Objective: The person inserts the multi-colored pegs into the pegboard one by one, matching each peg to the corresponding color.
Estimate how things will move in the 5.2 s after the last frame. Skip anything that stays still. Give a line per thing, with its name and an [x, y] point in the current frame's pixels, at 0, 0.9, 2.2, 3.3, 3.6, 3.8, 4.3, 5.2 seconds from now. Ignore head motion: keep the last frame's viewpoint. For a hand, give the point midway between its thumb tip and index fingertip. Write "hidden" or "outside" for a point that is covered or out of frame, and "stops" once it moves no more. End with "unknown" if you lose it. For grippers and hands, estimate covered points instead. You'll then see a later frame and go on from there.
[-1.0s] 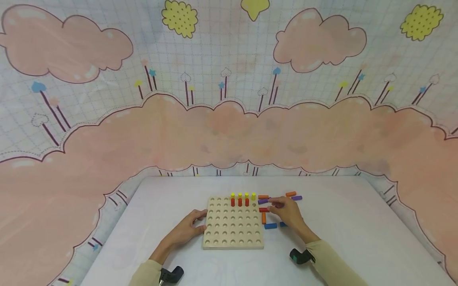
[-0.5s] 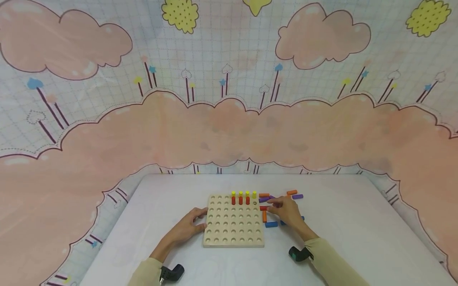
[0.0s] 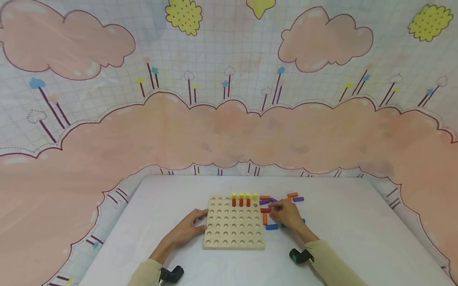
red peg: [266, 211] [265, 208] [272, 197] [258, 199] [257, 201] stops
right hand: [264, 210] [266, 208] [267, 196] [252, 197] [251, 198] [251, 199] [251, 199] [258, 196]

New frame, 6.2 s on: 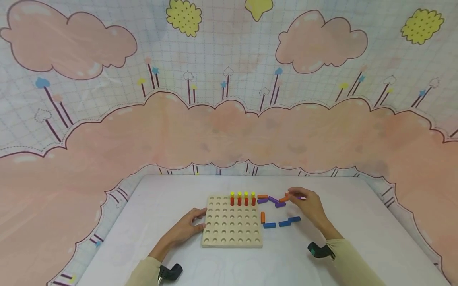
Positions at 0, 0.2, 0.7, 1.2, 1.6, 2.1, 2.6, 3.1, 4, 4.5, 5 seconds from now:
purple peg: [296, 198] [296, 198] [296, 198] [296, 198] [296, 199] [297, 198] [298, 196] [293, 192] [269, 195] [255, 197] [245, 198]
right hand: [284, 194] [289, 194] [298, 195] [295, 197] [295, 199] [297, 198] [295, 193] [289, 188] [264, 194] [250, 196] [240, 197]

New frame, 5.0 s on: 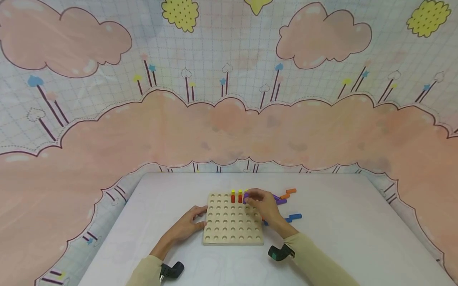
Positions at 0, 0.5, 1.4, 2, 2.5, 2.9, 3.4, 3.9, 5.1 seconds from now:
purple peg: [245, 198] [236, 203] [232, 206] stops
right hand: [240, 197] [231, 201] [227, 204] [227, 205] [232, 202] [240, 197] [255, 192] [271, 193] [280, 200]

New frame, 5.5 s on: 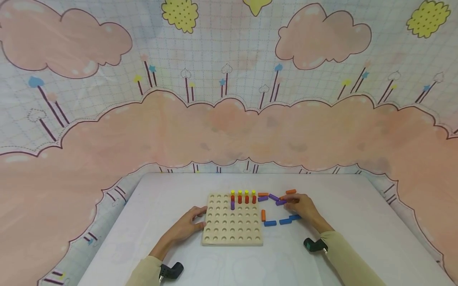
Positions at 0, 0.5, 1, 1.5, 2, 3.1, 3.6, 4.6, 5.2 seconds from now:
purple peg: [281, 203] [282, 205] [286, 205] [288, 201] [283, 196] [262, 197] [251, 201] [241, 205] [241, 206]
right hand: [279, 202] [281, 205] [284, 204] [286, 198] [279, 194] [257, 196] [245, 200] [236, 204] [236, 204]

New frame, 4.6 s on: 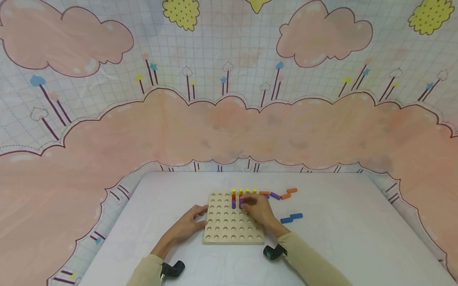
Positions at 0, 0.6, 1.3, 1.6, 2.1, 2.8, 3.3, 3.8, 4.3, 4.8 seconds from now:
right hand: [236, 202] [236, 202] [239, 200] [245, 196] [263, 192] [277, 191] [275, 195] [274, 197] [275, 196] [276, 192]

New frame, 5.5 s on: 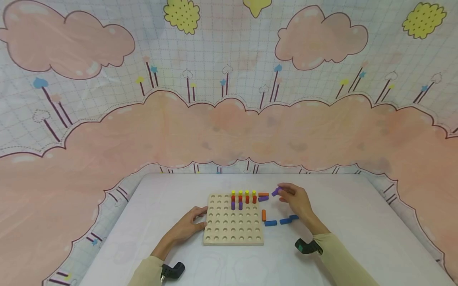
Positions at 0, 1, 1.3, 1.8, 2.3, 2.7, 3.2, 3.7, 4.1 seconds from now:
purple peg: [276, 191] [255, 200] [251, 201] [248, 203] stops
right hand: [274, 188] [250, 198] [246, 200] [244, 202] [244, 202] [244, 204] [249, 197] [258, 189] [264, 191]

